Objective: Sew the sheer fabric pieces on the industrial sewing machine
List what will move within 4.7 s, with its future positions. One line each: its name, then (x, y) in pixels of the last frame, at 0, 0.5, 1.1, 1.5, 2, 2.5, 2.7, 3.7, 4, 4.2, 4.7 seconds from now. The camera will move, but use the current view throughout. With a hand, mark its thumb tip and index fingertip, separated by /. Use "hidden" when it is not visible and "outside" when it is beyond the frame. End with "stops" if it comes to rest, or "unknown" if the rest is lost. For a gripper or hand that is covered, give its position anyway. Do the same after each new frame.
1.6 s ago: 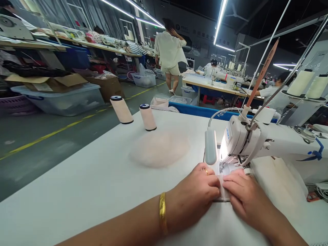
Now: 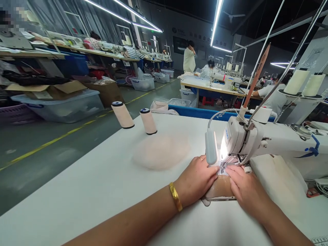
sheer pale pink fabric piece: (223, 168) (213, 177) (196, 206) (193, 204) (203, 200) (213, 203) (214, 204) (218, 206) (217, 204) (221, 200) (221, 193)
left hand: (215, 173)/(217, 173) (213, 169)/(209, 180) (199, 183)/(196, 184) (206, 180)/(203, 174) (213, 180)/(209, 175) (220, 184)/(218, 188) (221, 183)/(220, 189) (221, 185)/(216, 191) (215, 182)/(218, 174) (217, 184)/(217, 194) (218, 183)/(220, 189)
right hand: (235, 180)/(224, 174) (226, 185)/(215, 181) (207, 221)/(202, 210) (223, 200)/(225, 208) (217, 193)/(227, 202) (222, 187)/(221, 183) (221, 185)/(221, 183) (224, 182)/(225, 190) (225, 179)/(227, 185) (226, 177)/(227, 183) (229, 182)/(221, 184)

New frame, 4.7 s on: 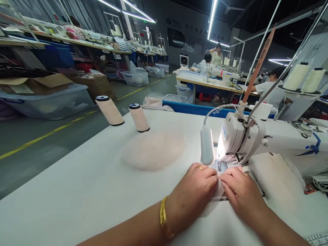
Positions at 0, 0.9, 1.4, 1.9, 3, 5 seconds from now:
sheer pale pink fabric piece: (218, 193) (218, 183) (220, 176) (220, 184) (221, 182) (227, 174)
left hand: (215, 182)/(217, 188) (214, 180)/(211, 185) (204, 181)/(210, 184) (213, 183)/(214, 191) (209, 187)/(211, 196) (218, 195)/(209, 195)
right hand: (227, 181)/(219, 183) (229, 181)/(219, 180) (226, 177)/(224, 184) (227, 185)/(227, 195) (228, 183)/(223, 191) unknown

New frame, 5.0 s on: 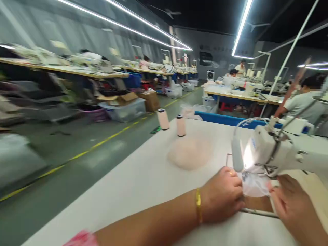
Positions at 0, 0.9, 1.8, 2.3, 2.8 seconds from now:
sheer pale pink fabric piece: (254, 184) (251, 183) (250, 178) (244, 172) (240, 164)
left hand: (244, 204)/(236, 202) (244, 193)/(240, 200) (240, 185)/(240, 194) (240, 163)/(240, 166) (236, 148)/(234, 151)

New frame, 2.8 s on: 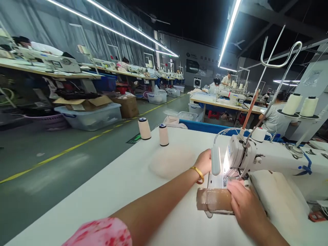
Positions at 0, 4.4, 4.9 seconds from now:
right hand: (237, 195)/(225, 189) (310, 219)/(303, 208) (268, 190)/(267, 194)

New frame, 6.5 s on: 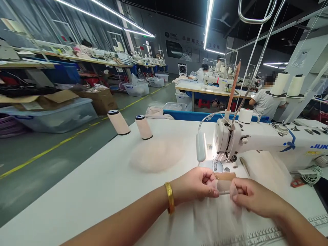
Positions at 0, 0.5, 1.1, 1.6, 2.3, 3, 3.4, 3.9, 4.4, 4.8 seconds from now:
sheer pale pink fabric piece: (218, 208) (215, 202) (215, 202) (215, 204) (216, 205) (217, 205) (216, 206) (216, 206) (216, 204) (217, 203)
left hand: (223, 198)/(212, 188) (217, 182)/(210, 190) (219, 182)/(213, 185) (217, 184)/(212, 184) (218, 185)/(212, 186) (218, 185)/(215, 185) (220, 184)/(217, 180) (222, 182)/(219, 183) (219, 181)/(209, 188) (210, 180)/(212, 187)
right hand: (229, 197)/(234, 198) (220, 180)/(222, 183) (219, 179)/(220, 184) (220, 181)/(221, 187) (220, 182)/(222, 188) (223, 182)/(223, 187) (221, 181)/(220, 186) (220, 179)/(219, 185) (220, 178)/(221, 184) (219, 174)/(220, 179)

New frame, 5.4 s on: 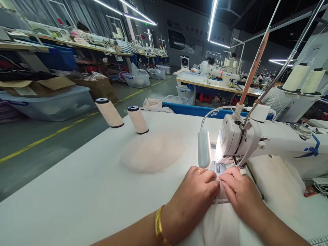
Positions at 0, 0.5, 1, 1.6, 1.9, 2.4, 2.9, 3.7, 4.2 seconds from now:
sheer pale pink fabric piece: (220, 208) (222, 205) (223, 200) (226, 182) (226, 178) (221, 198) (218, 193) (223, 176) (218, 187)
left hand: (214, 186)/(213, 195) (215, 183)/(215, 190) (217, 199)/(217, 194) (212, 181)/(215, 182) (216, 180)/(215, 184) (215, 196)/(220, 206) (212, 187)/(217, 195) (212, 175)/(217, 184) (207, 193)/(214, 202)
right hand: (226, 181)/(218, 181) (229, 177)/(220, 175) (229, 185)/(223, 183) (232, 178)/(228, 183) (234, 172)/(230, 180) (224, 204)/(228, 210) (224, 199)/(226, 201) (231, 179)/(223, 180) (226, 198)/(221, 200)

